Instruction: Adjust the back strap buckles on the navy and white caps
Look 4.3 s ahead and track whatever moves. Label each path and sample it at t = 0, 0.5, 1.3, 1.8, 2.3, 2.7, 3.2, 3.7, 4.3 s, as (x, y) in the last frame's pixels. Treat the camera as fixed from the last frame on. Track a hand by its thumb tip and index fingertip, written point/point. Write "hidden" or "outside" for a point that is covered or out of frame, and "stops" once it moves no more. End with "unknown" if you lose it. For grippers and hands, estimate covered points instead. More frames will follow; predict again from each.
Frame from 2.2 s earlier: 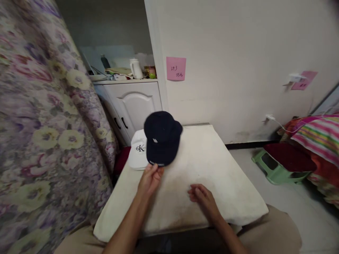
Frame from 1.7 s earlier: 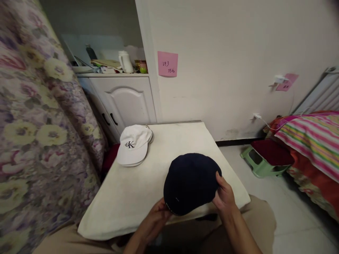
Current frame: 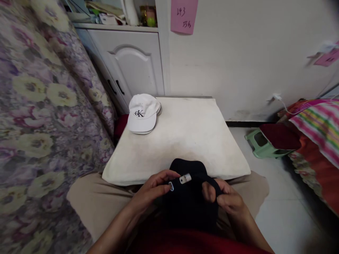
navy baseball cap: (192, 195) (188, 197) (189, 203) (189, 196) (187, 198) (185, 198) (185, 201) (187, 203) (186, 198)
left hand: (172, 187)/(179, 177) (172, 183)/(175, 176) (184, 186)/(185, 181) (179, 186)/(177, 181) (171, 186)/(173, 177) (175, 188)/(172, 180) (176, 186)/(176, 178) (177, 187)/(177, 177) (174, 183)/(173, 179)
right hand: (221, 203)/(213, 202) (216, 189)/(213, 185) (187, 187)/(189, 182) (198, 166)/(193, 170) (190, 174)/(191, 184) (187, 172)/(189, 177) (177, 184)/(181, 183) (179, 177)/(183, 183) (182, 175)/(185, 183)

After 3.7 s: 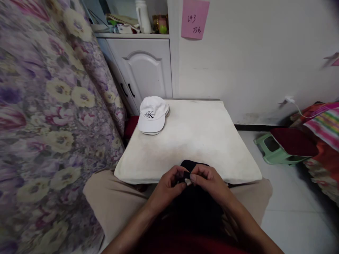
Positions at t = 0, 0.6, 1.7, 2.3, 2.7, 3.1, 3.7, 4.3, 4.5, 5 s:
navy baseball cap: (198, 200) (197, 195) (199, 196) (199, 196) (199, 196) (199, 195) (199, 197) (198, 196) stops
right hand: (190, 175)/(193, 181) (193, 173)/(196, 181) (196, 178)/(200, 183) (194, 176)/(198, 182) (194, 176)/(195, 180) (195, 179)/(196, 182) (194, 178)/(196, 180) stops

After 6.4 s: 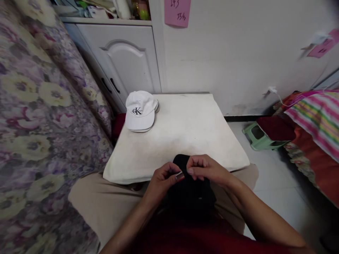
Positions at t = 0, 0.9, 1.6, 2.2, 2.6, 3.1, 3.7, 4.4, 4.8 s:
left hand: (183, 174)/(179, 175) (183, 176)/(180, 176) (186, 176)/(182, 177) (187, 177)/(184, 179) (188, 176)/(184, 178) (176, 168)/(174, 167) (172, 171)/(176, 179) (180, 175)/(179, 180) (183, 175)/(181, 180)
right hand: (187, 172)/(190, 174) (187, 172)/(191, 175) (191, 176)/(192, 179) (192, 178)/(193, 180) (191, 175)/(192, 178) (182, 166)/(183, 170) (180, 174)/(182, 177) (184, 173)/(184, 175) (189, 173)/(185, 171)

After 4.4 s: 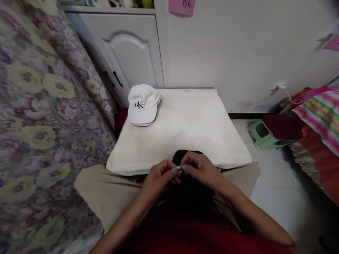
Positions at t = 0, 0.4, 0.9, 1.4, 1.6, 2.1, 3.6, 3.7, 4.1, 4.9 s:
left hand: (180, 169)/(178, 174) (182, 169)/(180, 174) (181, 168)/(182, 167) (184, 170)/(183, 167) (185, 169)/(183, 166) (185, 169)/(182, 165) (185, 171)/(185, 171) (186, 169)/(187, 171) (181, 154)/(187, 167) (189, 167)/(187, 173)
right hand: (183, 166)/(183, 169) (188, 167)/(184, 165) (188, 167)/(186, 167) (191, 166)/(187, 164) (190, 166)/(188, 165) (185, 173)/(182, 163) (192, 173)/(192, 165) (192, 172)/(192, 165) (195, 169)/(194, 163) (196, 172)/(193, 166)

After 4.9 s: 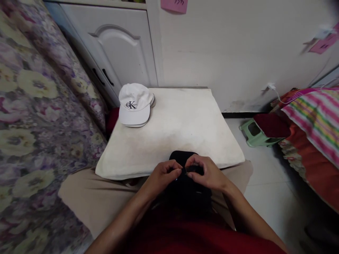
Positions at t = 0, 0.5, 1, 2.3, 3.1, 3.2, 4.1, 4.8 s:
left hand: (183, 171)/(181, 177) (183, 173)/(176, 178) (185, 173)/(177, 179) (184, 172)/(183, 179) (185, 176)/(180, 185) (185, 176)/(181, 184) (174, 160)/(179, 165) (181, 176)/(180, 174)
right hand: (190, 175)/(188, 170) (191, 178)/(191, 169) (190, 178)/(192, 173) (192, 178)/(192, 172) (193, 179)/(192, 177) (193, 178)/(192, 177) (193, 169)/(193, 170) (182, 177)/(188, 177)

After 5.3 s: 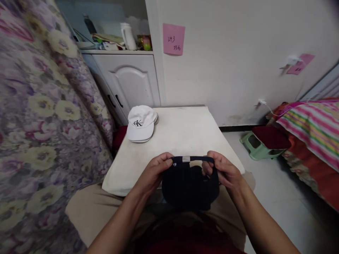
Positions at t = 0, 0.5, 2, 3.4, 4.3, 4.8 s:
navy baseball cap: (190, 184) (181, 175) (175, 191) (177, 191) (178, 190) (179, 189)
left hand: (172, 161)/(173, 163) (171, 149)/(172, 152) (173, 188)/(177, 186) (176, 190)/(177, 177) (179, 191)/(178, 184) (179, 190)/(179, 186)
right hand: (215, 163)/(212, 166) (191, 147)/(184, 150) (178, 184)/(179, 183) (181, 180)/(183, 181) (182, 184)/(187, 186) (185, 183)/(189, 184)

